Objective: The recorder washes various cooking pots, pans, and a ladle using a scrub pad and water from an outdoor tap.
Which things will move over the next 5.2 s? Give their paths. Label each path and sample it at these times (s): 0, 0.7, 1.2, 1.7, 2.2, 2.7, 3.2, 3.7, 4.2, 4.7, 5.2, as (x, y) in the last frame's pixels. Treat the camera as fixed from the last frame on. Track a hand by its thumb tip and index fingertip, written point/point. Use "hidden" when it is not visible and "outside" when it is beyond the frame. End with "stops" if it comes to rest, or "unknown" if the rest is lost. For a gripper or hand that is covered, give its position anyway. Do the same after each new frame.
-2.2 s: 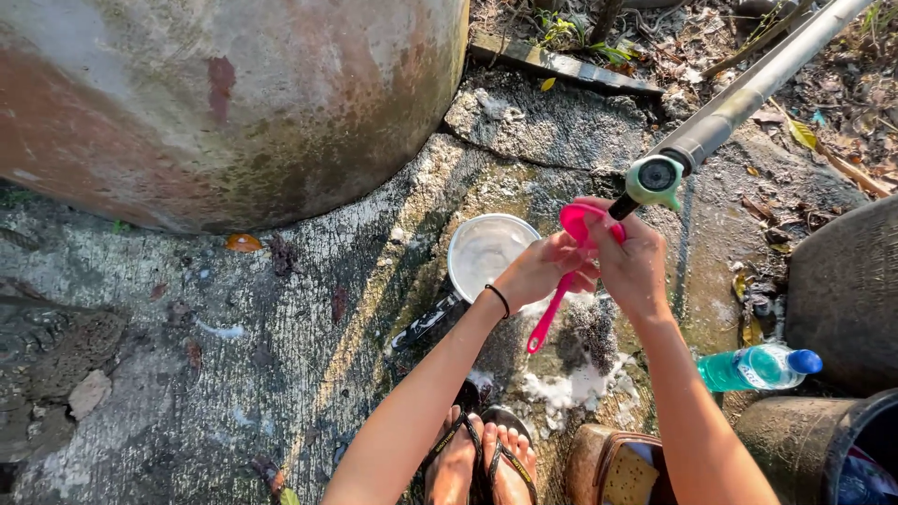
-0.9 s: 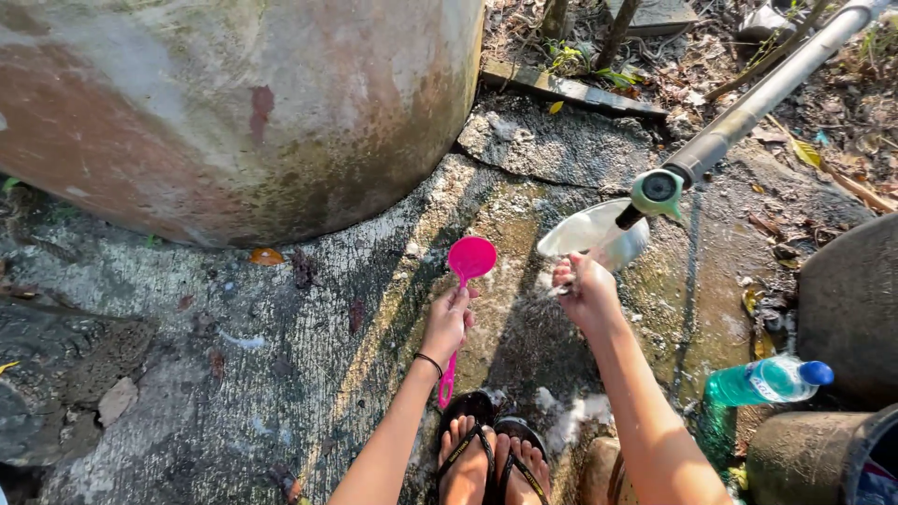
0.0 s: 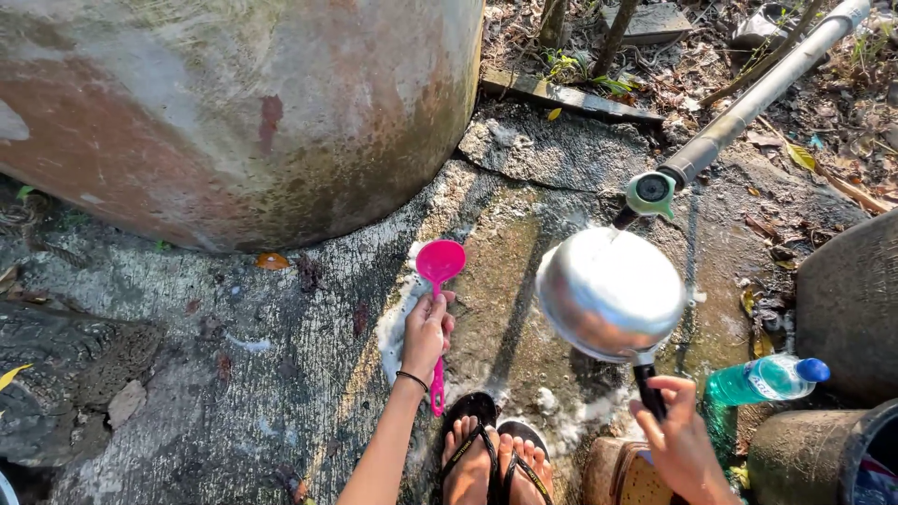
pink plastic ladle: (439, 278) (433, 281) (446, 284) (471, 294) (473, 304) (544, 279) (568, 223) (546, 194) (585, 220) (536, 231) (479, 302)
small steel saucepan with black handle: (610, 295) (556, 298) (560, 295) (614, 309) (569, 366) (632, 309) (662, 265) (603, 260) (544, 235) (516, 312) (537, 287)
left hand: (440, 298)/(454, 300) (438, 300)/(450, 304) (450, 305)/(461, 305) (470, 314)/(480, 318) (480, 328)/(483, 333) (553, 311)/(556, 298) (577, 239)/(577, 243) (553, 222)/(546, 221) (574, 244)/(562, 237) (535, 240)/(526, 248) (523, 331)/(493, 319)
right hand: (635, 405)/(661, 386) (617, 398)/(630, 365) (650, 377)/(629, 343) (674, 387)/(704, 370) (655, 420)/(676, 406) (712, 403)/(745, 381) (701, 372)/(731, 368) (603, 346)/(609, 340) (528, 287)/(524, 286) (523, 340)/(520, 347) (541, 335)/(545, 336)

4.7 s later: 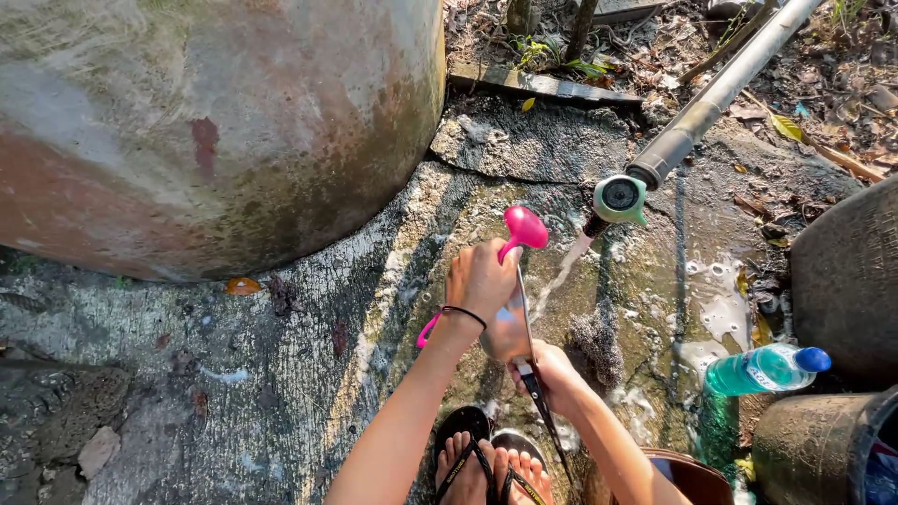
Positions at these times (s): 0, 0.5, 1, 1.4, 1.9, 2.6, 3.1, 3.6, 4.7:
pink plastic ladle: (518, 237) (464, 315) (480, 317) (472, 331) (462, 361) (434, 377) (434, 390) (434, 425) outside
small steel saucepan with black handle: (505, 320) (527, 291) (537, 247) (548, 268) (544, 304) (505, 313) (508, 334) (526, 379) (289, 403)
left hand: (517, 248)/(508, 255) (512, 343)/(480, 332) (509, 347)/(498, 340) (477, 355)/(466, 343) (458, 383)/(451, 371) (448, 401)/(440, 394) (442, 416)/(445, 432) (448, 469)/(441, 483) outside
right hand: (516, 347)/(513, 355) (535, 341)/(539, 340) (535, 299)/(547, 293) (534, 282)/(519, 273) (550, 266)/(530, 264) (557, 261)/(543, 278) (551, 301)/(544, 274) (547, 288)/(534, 282) (511, 230)/(510, 233)

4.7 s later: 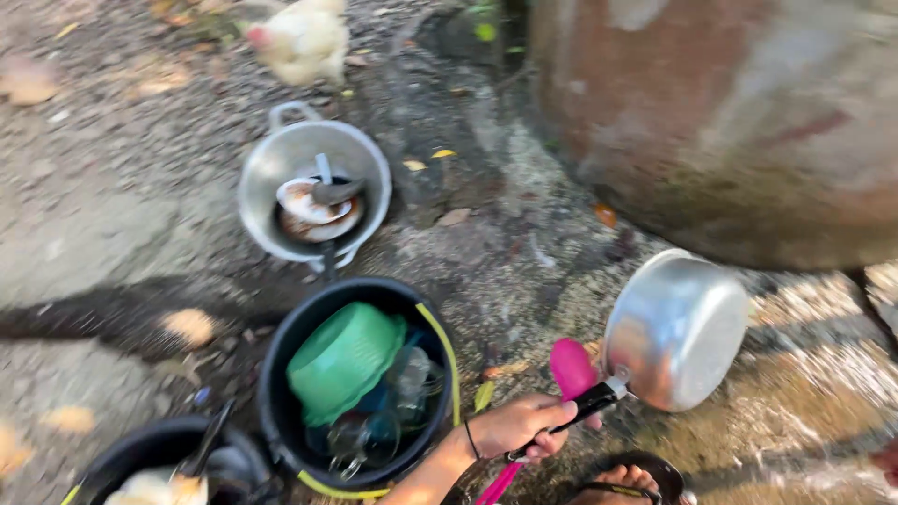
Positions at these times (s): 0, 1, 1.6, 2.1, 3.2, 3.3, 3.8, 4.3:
pink plastic ladle: (565, 382) (273, 400) (422, 447) (323, 341) (404, 418) (363, 372) (255, 334) (320, 390)
small steel saucepan with black handle: (676, 331) (329, 330) (483, 260) (371, 370) (360, 325) (358, 316) (287, 352) (287, 352)
yellow bucket handle with teal grip: (452, 386) (452, 386) (439, 391) (361, 301) (462, 399) (489, 389) stops
left hand: (572, 408)/(598, 428) (296, 407)/(330, 402) (401, 429)/(393, 417) (323, 349)/(309, 323) (404, 434)/(393, 392) (357, 393)/(357, 366) (275, 358)/(290, 349) (311, 407)/(307, 390)
right hand: (842, 395)/(830, 395) (432, 325)/(440, 312) (580, 288)/(589, 281) (476, 367)/(471, 347) (481, 373)/(470, 355) (484, 377)/(476, 353) (411, 335)/(409, 318) (411, 344)/(410, 330)

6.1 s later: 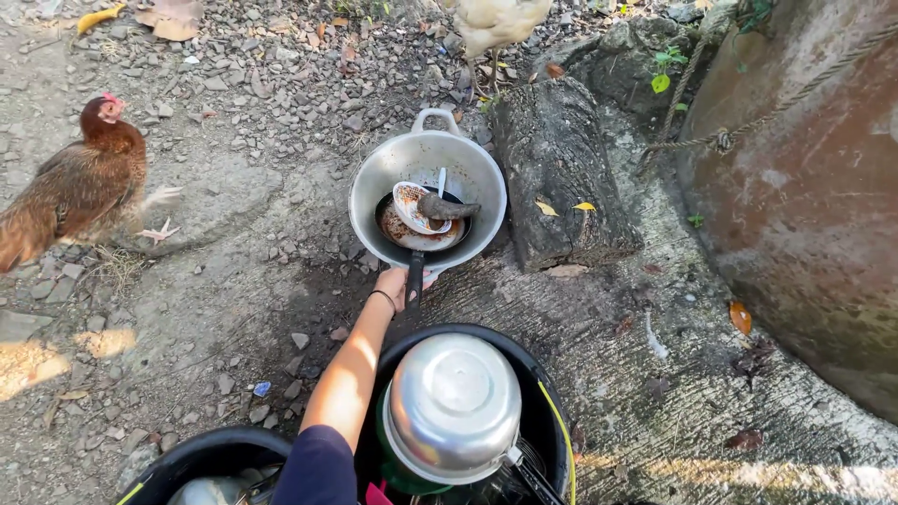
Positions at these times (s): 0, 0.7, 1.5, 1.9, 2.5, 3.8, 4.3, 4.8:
large two-handled aluminium pot with dirty dishes: (428, 201) (413, 199) (784, 461) outside outside outside stops
grey stone pestle: (445, 209) (429, 211) (775, 480) outside outside outside outside outside
left hand: (416, 267)/(424, 268) (353, 257)/(365, 259) (635, 390)/(644, 386) outside outside outside outside outside

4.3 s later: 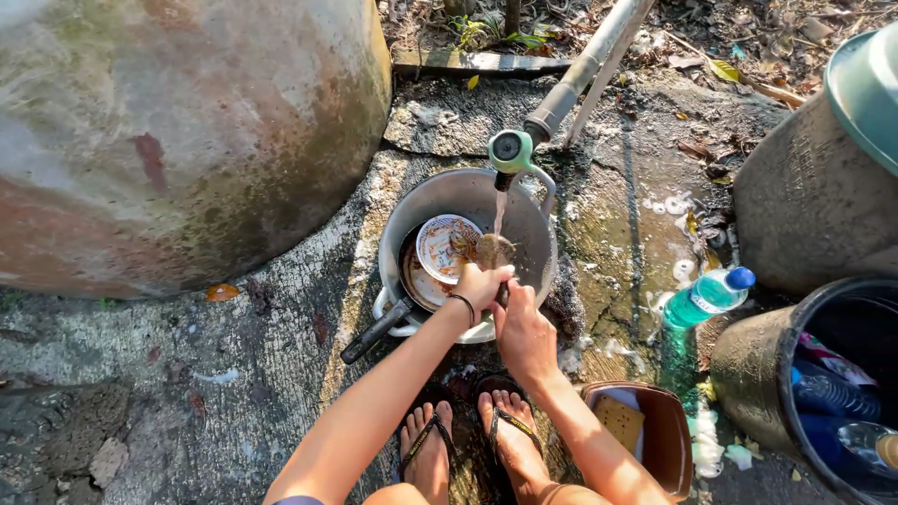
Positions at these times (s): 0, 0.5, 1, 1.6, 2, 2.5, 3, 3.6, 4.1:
steel wool scrub pad: (564, 309) (564, 309) (572, 292) (550, 244) (514, 215) (495, 228) (482, 237) (493, 233) (489, 224)
left hand: (510, 269)/(508, 275) (497, 242)/(505, 255) (502, 244)/(505, 258) (492, 255)/(502, 267) (486, 270)/(482, 266) (490, 278)/(478, 250) (486, 283)/(480, 259) (485, 275)/(472, 245) (490, 268)/(486, 267)
right hand: (499, 302)/(516, 285) (560, 317)/(577, 288) (589, 311)/(586, 273) (558, 275)/(561, 247) (512, 234)/(519, 219) (506, 240)/(512, 225) (489, 246)/(502, 237) (504, 240)/(517, 230) (496, 232)/(510, 225)

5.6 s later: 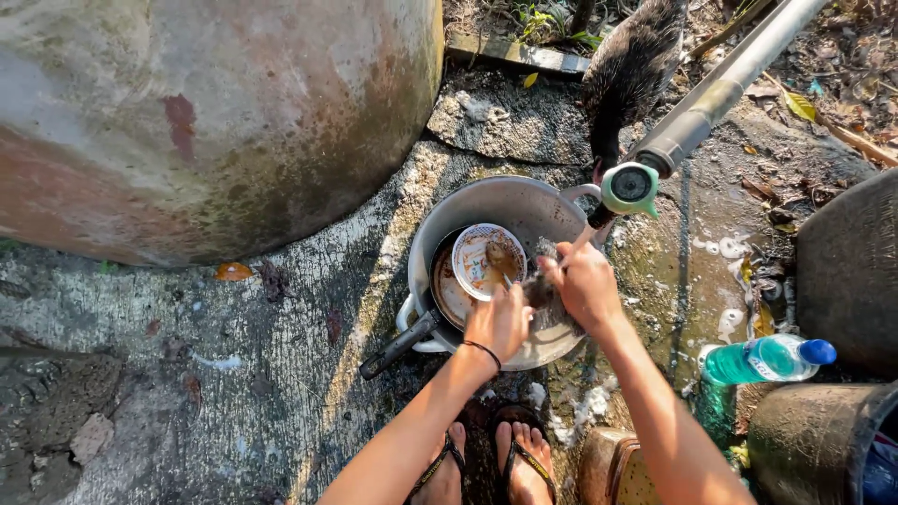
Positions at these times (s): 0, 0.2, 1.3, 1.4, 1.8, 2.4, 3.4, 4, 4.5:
grey stone pestle: (536, 290) (533, 297) (530, 287) (525, 300) (522, 303) (548, 287) (574, 358) (546, 334) (524, 322)
steel wool scrub pad: (550, 258) (549, 269) (556, 298) (544, 280) (540, 268) (659, 351) (661, 417) stops
yellow sponge: (640, 492) (640, 492) (640, 492) (640, 492) (640, 492) (640, 492) outside (577, 323) (539, 341)
left hand: (529, 309)/(515, 297) (526, 309)/(515, 295) (518, 291)/(518, 296) (522, 294)/(519, 304) (513, 287)/(521, 312) (531, 284)/(552, 314) (567, 359)/(556, 382) (551, 358)/(533, 328) (518, 339)/(519, 346)
right hand: (538, 267)/(555, 257) (537, 283)/(548, 265) (568, 269)/(563, 275) (551, 272)/(557, 271) (529, 272)/(541, 263) (644, 321)/(665, 321) outside (566, 333)/(583, 298) (527, 346)/(544, 325)

